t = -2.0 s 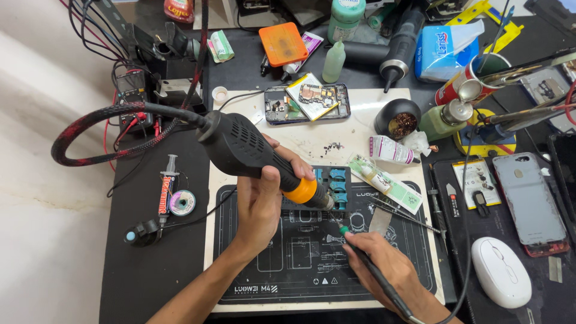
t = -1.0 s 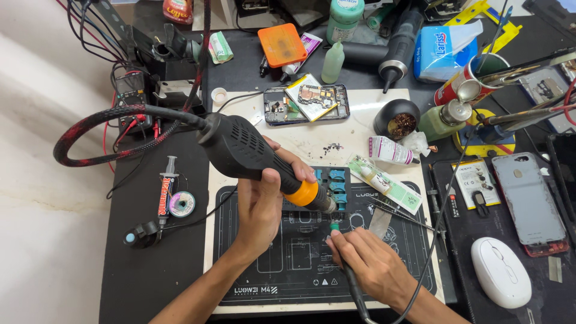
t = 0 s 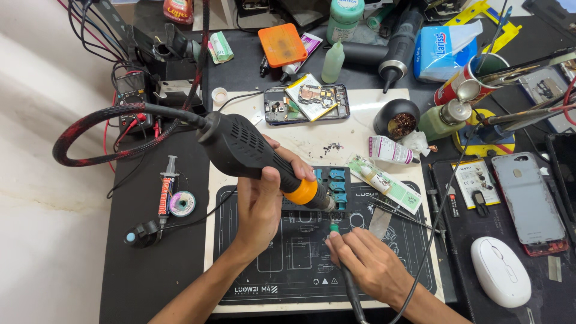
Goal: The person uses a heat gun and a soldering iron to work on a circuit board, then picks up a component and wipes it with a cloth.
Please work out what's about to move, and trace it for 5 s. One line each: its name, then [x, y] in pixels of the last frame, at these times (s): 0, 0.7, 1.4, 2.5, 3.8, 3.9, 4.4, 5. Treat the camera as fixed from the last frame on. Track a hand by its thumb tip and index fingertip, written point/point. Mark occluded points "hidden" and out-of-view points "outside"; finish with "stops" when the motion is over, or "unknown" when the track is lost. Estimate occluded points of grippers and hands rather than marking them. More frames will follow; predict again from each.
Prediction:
soldering iron with green collar: [347, 270] [405, 227] [403, 224] [398, 232] [396, 246] [395, 246] [394, 246] [393, 250]
right hand: [329, 249]/[332, 232] [375, 223]/[377, 214] [372, 221]/[370, 212] [366, 232]/[363, 222] [365, 239]/[365, 229] [366, 241]/[364, 229] stops

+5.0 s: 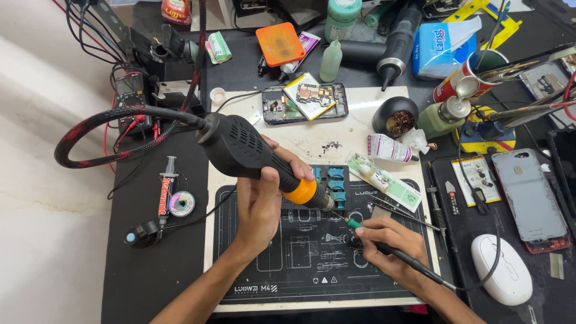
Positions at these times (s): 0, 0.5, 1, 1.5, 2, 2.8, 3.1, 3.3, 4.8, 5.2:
soldering iron with green collar: [392, 249] [394, 249] [393, 248] [393, 239] [391, 252] [396, 249] [394, 249] [394, 246] [412, 242] [395, 235]
metal tweezers: [401, 212] [401, 212] [401, 212] [401, 212] [401, 212] [401, 212] [401, 212] [401, 212] [383, 217] [364, 214]
right hand: [362, 243]/[361, 230] [364, 243]/[364, 228] [363, 241]/[362, 229] [363, 235]/[362, 225] [360, 244]/[359, 230] [365, 240]/[365, 226] [364, 240]/[364, 228] [363, 238]/[363, 225] [393, 232]/[394, 223] [381, 223]/[379, 213]

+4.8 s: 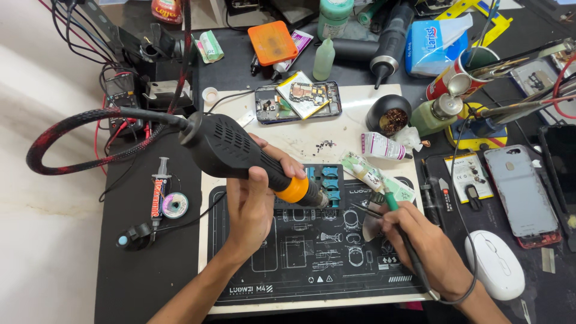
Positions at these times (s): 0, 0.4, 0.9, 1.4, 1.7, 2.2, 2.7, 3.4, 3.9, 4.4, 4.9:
soldering iron with green collar: [405, 238] [388, 232] [386, 228] stops
metal tweezers: [376, 214] [358, 212] stops
right hand: [386, 230]/[387, 220] [374, 221]/[372, 211] [368, 214]/[369, 210] [368, 213]/[374, 214] [368, 215]/[373, 216] [368, 215]/[372, 216] [369, 216]/[374, 217] [371, 219]/[372, 216] [369, 217]/[370, 212] stops

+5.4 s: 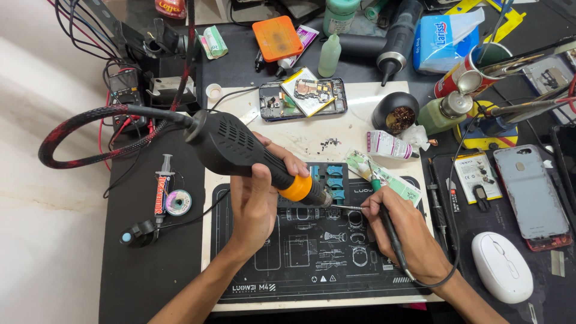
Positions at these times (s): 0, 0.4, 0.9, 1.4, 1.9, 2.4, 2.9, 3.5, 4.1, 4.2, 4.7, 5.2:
soldering iron with green collar: [390, 226] [389, 226] [387, 229] [385, 229] [386, 229] [388, 227] [386, 228] [383, 238] stops
right hand: [369, 213]/[374, 210] [369, 213]/[376, 210] [371, 215]/[374, 212] [374, 221]/[373, 215] [371, 216]/[374, 213] [371, 214]/[377, 212] [376, 219]/[376, 216] [380, 237]/[369, 223] [368, 234]/[365, 222] [366, 236]/[364, 225] [365, 230]/[365, 218] [372, 236]/[366, 226]

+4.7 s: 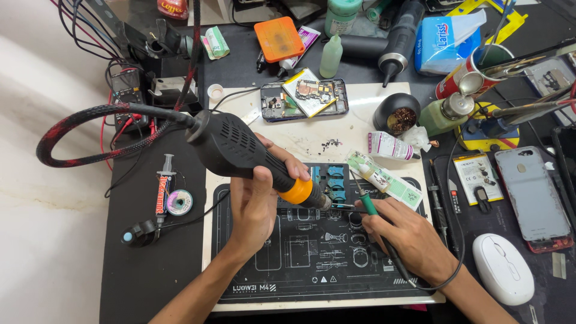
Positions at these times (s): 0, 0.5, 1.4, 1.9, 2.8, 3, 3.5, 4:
soldering iron with green collar: [384, 239] [384, 243] [384, 242] [384, 243] [384, 242] [396, 234] [397, 245] [401, 231]
metal tweezers: [356, 209] [357, 208] [357, 208] [357, 208] [357, 208] [374, 204] [369, 201] [369, 201]
right hand: [365, 230]/[366, 218] [373, 236]/[367, 227] [368, 237]/[367, 227] [367, 237]/[367, 227] [374, 236]/[368, 226] [375, 218]/[382, 213] [375, 233]/[380, 218] [368, 232]/[366, 217]

